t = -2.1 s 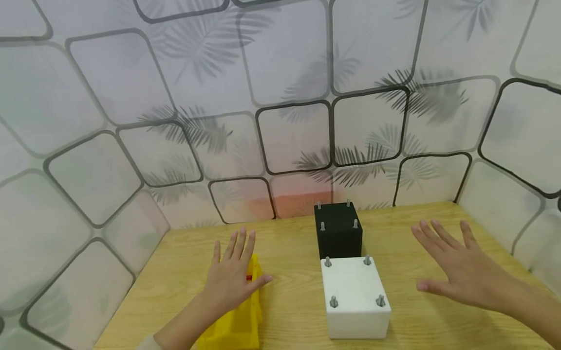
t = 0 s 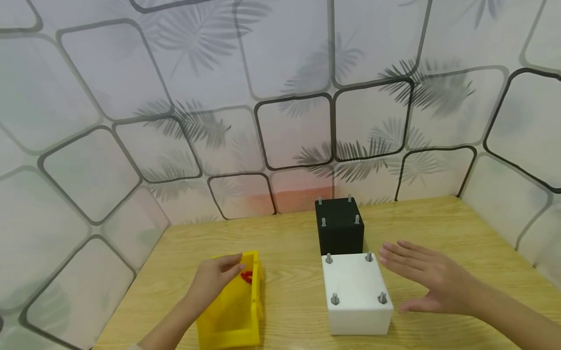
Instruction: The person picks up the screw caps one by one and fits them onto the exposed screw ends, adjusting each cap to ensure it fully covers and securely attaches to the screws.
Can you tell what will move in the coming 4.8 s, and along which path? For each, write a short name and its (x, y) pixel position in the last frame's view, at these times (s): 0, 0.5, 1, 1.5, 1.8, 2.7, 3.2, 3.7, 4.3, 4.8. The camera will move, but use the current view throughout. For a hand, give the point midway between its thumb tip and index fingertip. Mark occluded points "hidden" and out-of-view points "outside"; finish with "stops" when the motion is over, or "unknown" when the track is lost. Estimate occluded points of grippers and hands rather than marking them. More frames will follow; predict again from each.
left hand: (245, 260) (241, 262) (241, 267) (246, 270) (247, 269) (248, 280) (245, 286) (250, 288) stops
right hand: (388, 284) (386, 290) (379, 298) (376, 300) stops

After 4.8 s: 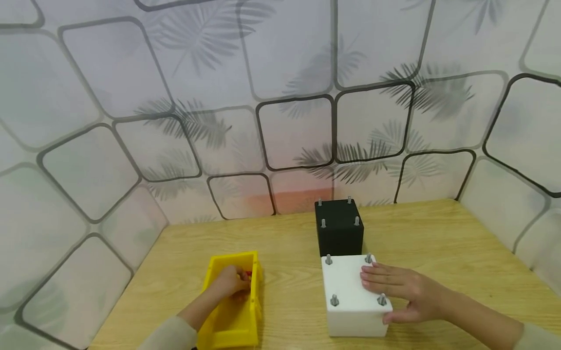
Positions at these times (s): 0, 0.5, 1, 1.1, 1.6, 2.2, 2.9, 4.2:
red screw cap: hidden hidden hidden hidden (243, 287) (245, 284) (245, 288) (274, 276)
left hand: (250, 286) (250, 286) (250, 284) (250, 283) (249, 286) (248, 280) (250, 285) (278, 273)

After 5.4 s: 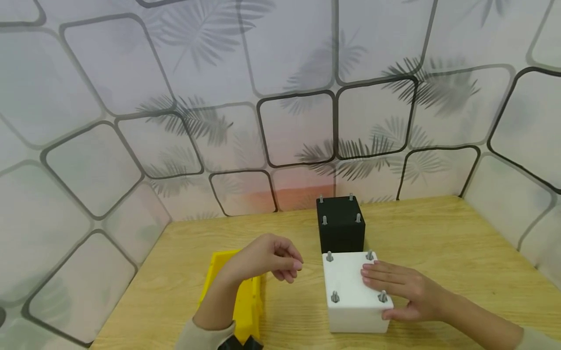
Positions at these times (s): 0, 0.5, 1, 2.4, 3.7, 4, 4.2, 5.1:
red screw cap: (299, 268) (305, 267) (312, 262) (336, 252) (362, 246) (366, 245) (367, 246) (374, 253)
left hand: (301, 266) (308, 265) (313, 262) (339, 250) (364, 243) (368, 242) (369, 243) (378, 250)

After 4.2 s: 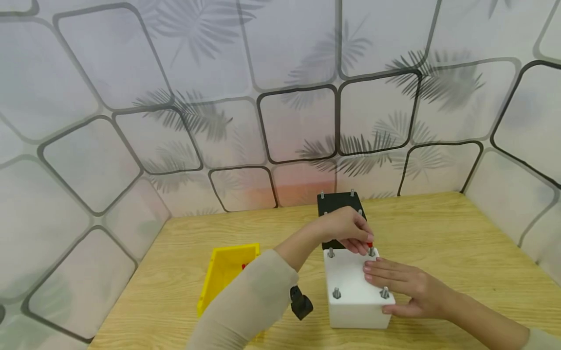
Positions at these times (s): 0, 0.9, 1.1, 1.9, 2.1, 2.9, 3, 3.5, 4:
left hand: (372, 241) (381, 248) (377, 247) (377, 248) (376, 249) (365, 239) (363, 238) (346, 230) (329, 230)

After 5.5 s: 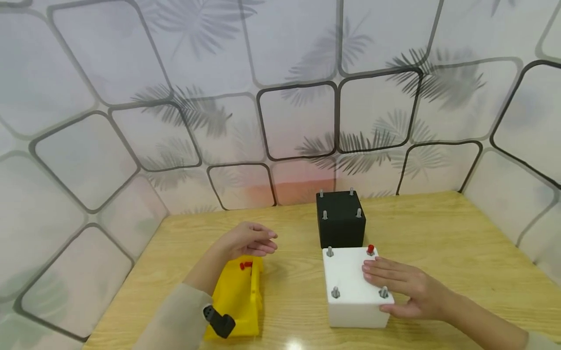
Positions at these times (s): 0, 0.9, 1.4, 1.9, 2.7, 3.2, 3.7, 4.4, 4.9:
left hand: (276, 237) (250, 247) (249, 258) (250, 271) (252, 281) (252, 282) (250, 285) (251, 283) (251, 281)

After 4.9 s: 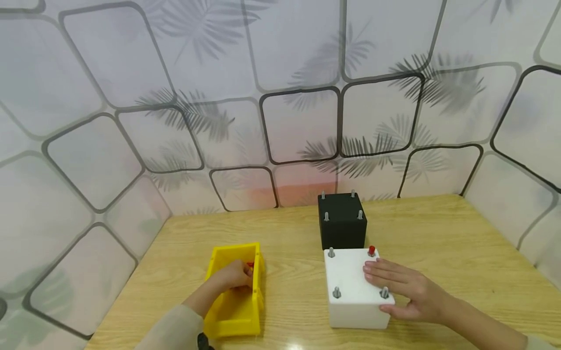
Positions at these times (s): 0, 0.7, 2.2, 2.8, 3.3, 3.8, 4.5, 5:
red screw cap: hidden hidden hidden hidden (246, 281) (243, 277) (250, 271) (256, 274)
left hand: (254, 285) (253, 287) (253, 285) (253, 283) (251, 276) (246, 273) (252, 269) (258, 270)

